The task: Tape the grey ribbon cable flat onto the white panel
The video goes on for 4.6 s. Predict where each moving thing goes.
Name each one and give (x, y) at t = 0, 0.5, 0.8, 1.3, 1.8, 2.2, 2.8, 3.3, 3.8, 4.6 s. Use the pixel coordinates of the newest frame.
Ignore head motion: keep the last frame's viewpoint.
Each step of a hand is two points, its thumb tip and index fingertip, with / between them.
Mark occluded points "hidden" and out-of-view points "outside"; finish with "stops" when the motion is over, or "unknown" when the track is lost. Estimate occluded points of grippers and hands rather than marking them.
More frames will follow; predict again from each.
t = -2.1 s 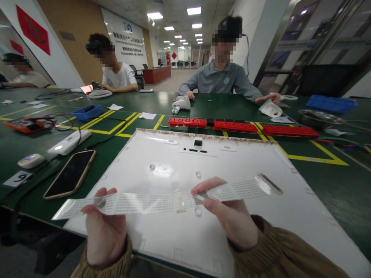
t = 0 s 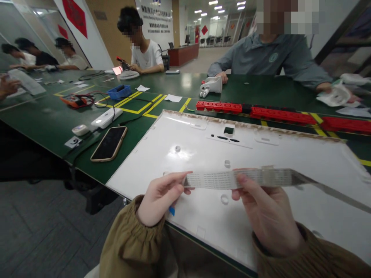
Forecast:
grey flat ribbon cable: (264, 178) (279, 187) (273, 176) (280, 163) (285, 168) (288, 190) (285, 174) (276, 172) (271, 172) (236, 171)
left hand: (182, 183)/(190, 173) (195, 193)/(188, 198) (206, 207)/(194, 213) (220, 226)/(203, 217) (208, 204)/(204, 204) (204, 204)/(207, 178) (207, 200)/(209, 174) (204, 198)/(208, 176) (197, 193)/(193, 204) (172, 190)/(169, 205)
right hand: (238, 174)/(239, 175) (212, 190)/(210, 187) (196, 205)/(204, 208) (199, 198)/(214, 213) (204, 193)/(211, 202) (205, 193)/(210, 205) (206, 189)/(213, 208) (206, 190)/(207, 197) (202, 198)/(202, 198) (240, 175)/(229, 178)

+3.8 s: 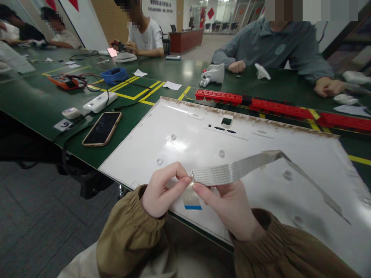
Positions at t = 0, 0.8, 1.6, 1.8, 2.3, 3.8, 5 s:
grey flat ribbon cable: (264, 158) (230, 157) (207, 165) (199, 171) (191, 173) (179, 181) (191, 174)
left hand: (189, 178)/(184, 188) (163, 173)/(160, 188) (188, 185)/(191, 162) (176, 170)/(193, 172) (176, 168)/(194, 163) (185, 172)/(200, 176) (191, 177)/(189, 198)
right hand: (193, 183)/(194, 183) (233, 161)/(222, 165) (232, 159)/(231, 155) (224, 163)/(224, 157) (211, 172)/(206, 164) (198, 190)/(218, 209) (201, 186)/(219, 206)

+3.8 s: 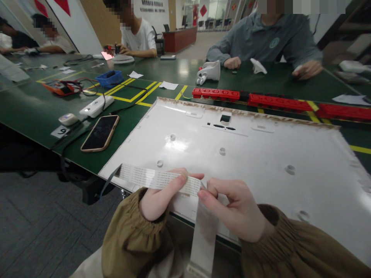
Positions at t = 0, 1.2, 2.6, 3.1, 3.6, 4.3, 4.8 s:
grey flat ribbon cable: (181, 183) (193, 175) (183, 171) (183, 174) (187, 171) (189, 168) (191, 164)
left hand: (186, 174)/(202, 176) (193, 177)/(193, 200) (178, 163)/(184, 188) (179, 165)/(184, 189) (181, 165)/(184, 189) (183, 181)/(185, 182) (195, 184)/(195, 168)

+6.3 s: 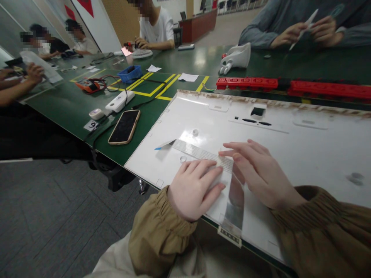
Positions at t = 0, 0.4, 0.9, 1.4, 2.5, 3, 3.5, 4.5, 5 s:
right hand: (236, 154)/(223, 153) (240, 148)/(229, 145) (235, 152)/(227, 145) (231, 156)/(222, 146) (227, 157)/(218, 149) (227, 157)/(219, 150) (229, 155)/(222, 149) unknown

